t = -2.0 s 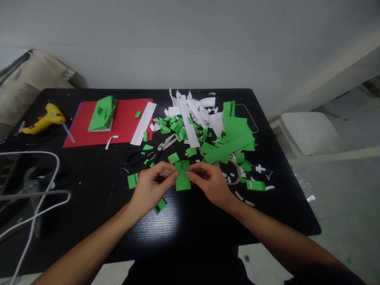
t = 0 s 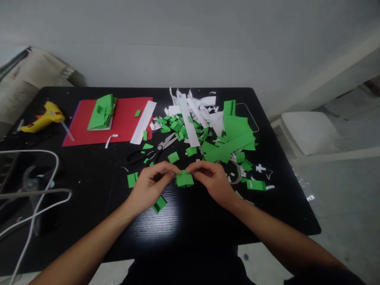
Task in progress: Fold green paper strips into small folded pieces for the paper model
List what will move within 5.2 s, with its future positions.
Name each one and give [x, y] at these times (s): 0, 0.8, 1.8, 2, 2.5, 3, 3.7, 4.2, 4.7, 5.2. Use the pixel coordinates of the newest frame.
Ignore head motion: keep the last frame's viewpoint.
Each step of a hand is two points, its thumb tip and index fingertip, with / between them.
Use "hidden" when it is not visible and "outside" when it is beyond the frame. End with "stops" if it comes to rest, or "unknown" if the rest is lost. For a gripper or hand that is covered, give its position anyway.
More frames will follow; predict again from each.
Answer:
folded green paper strip: [185, 179] [186, 177] [181, 175] [182, 170] [183, 175] [182, 180] [183, 175] [181, 174] [184, 175] [185, 176]
left hand: [175, 171]/[180, 174] [176, 181]/[182, 172] [177, 178]/[179, 170] [175, 172]/[179, 168] [178, 174]/[180, 167] [173, 172]/[178, 173] [180, 182]/[181, 175] [178, 172]/[175, 170] [181, 174]/[179, 174] [182, 175]/[182, 173]
right hand: [191, 172]/[187, 174] [190, 169]/[185, 168] [191, 172]/[184, 168] [183, 185]/[185, 161] [186, 173]/[187, 169] [189, 174]/[184, 174] [186, 181]/[185, 166] [188, 172]/[186, 163] [186, 173]/[185, 169] [184, 175]/[184, 174]

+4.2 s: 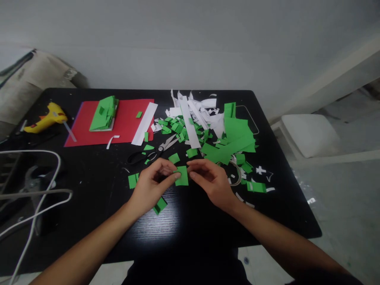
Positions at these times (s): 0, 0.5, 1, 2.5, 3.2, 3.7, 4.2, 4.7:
left hand: [179, 174]/[176, 172] [182, 175]/[180, 176] [183, 177]/[183, 174] [184, 179]/[180, 187] [182, 175]/[178, 182] [180, 174]/[179, 182] [181, 174]/[181, 178] [178, 171]/[176, 167]
right hand: [189, 174]/[186, 165] [187, 175]/[186, 170] [185, 176]/[185, 176] [187, 174]/[187, 176] [187, 173]/[187, 176] [186, 173]/[186, 175] [187, 172]/[186, 173] [188, 174]/[185, 176]

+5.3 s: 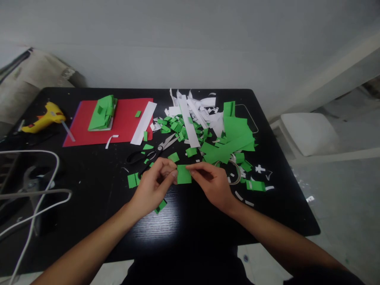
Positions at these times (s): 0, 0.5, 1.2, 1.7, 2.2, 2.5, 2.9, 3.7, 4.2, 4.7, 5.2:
left hand: [177, 172]/[175, 170] [180, 174]/[176, 173] [179, 180]/[179, 172] [177, 172]/[175, 171] [178, 173]/[176, 173] [180, 173]/[177, 172] stops
right hand: [190, 170]/[185, 169] [191, 170]/[186, 168] [186, 183]/[184, 167] [184, 181]/[183, 168] [183, 181]/[184, 167] [183, 175]/[187, 172] [186, 173]/[191, 167] [183, 176]/[186, 168] stops

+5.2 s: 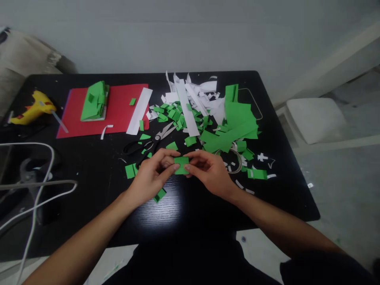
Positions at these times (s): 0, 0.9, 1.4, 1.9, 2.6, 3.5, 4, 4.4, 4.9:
folded green paper strip: [181, 165] [183, 162] [196, 145] [209, 132] [209, 132] [205, 136] stops
black-handled scissors: [156, 139] [156, 139] [156, 139] [166, 140] [178, 152] stops
left hand: [178, 165]/[179, 156] [169, 153]/[168, 153] [149, 156]/[142, 148] [157, 158]/[152, 152] [171, 165]/[165, 162] [171, 164]/[165, 163] [172, 166]/[163, 166] [172, 165]/[162, 168] [171, 167]/[159, 170]
right hand: [182, 168]/[183, 159] [185, 161]/[187, 157] [194, 147]/[199, 140] [207, 134]/[213, 130] [208, 135]/[213, 131] [205, 140]/[210, 135] stops

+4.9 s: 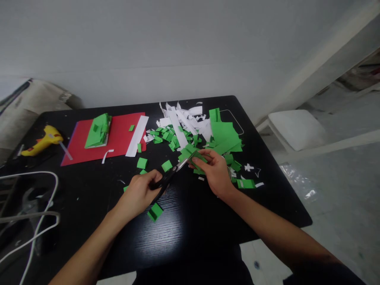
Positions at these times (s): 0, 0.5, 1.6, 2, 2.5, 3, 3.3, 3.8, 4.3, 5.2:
folded green paper strip: [194, 154] [189, 162] [178, 176] [180, 179] [179, 183] [177, 183] [173, 182] [176, 181] [176, 179] [177, 176]
black-handled scissors: [174, 170] [162, 161] [166, 167] stops
left hand: [167, 184]/[156, 188] [157, 174]/[151, 173] [164, 174]/[166, 178] [174, 179]/[172, 186] [176, 180]/[173, 189] [175, 181]/[173, 189] [173, 180]/[170, 188] [172, 180]/[170, 189] [173, 182]/[173, 184] [173, 180]/[173, 179]
right hand: [192, 158]/[198, 153] [186, 168]/[189, 156] [175, 189]/[177, 168] [174, 195]/[176, 173] [174, 196]/[175, 175] [173, 198]/[174, 176] [176, 194]/[174, 173] [178, 183]/[177, 178] [176, 186]/[173, 175] [176, 180]/[181, 177]

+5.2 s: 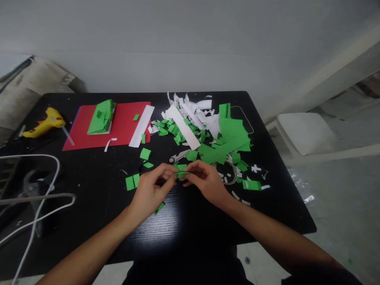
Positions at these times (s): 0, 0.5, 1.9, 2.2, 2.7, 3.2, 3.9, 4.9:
folded green paper strip: [182, 171] [181, 171] [183, 174] [181, 175] [179, 176] [182, 179] stops
left hand: [177, 175]/[177, 174] [175, 173]/[179, 174] [178, 177]/[177, 174] [178, 179]/[178, 172] [179, 180]/[180, 167] [181, 186]/[187, 171] [182, 188]/[186, 174] [182, 188]/[184, 174]
right hand: [181, 175]/[185, 172] [187, 170]/[185, 172] [181, 178]/[184, 172] [181, 179]/[182, 171] [180, 179]/[183, 174] [179, 182]/[185, 171] stops

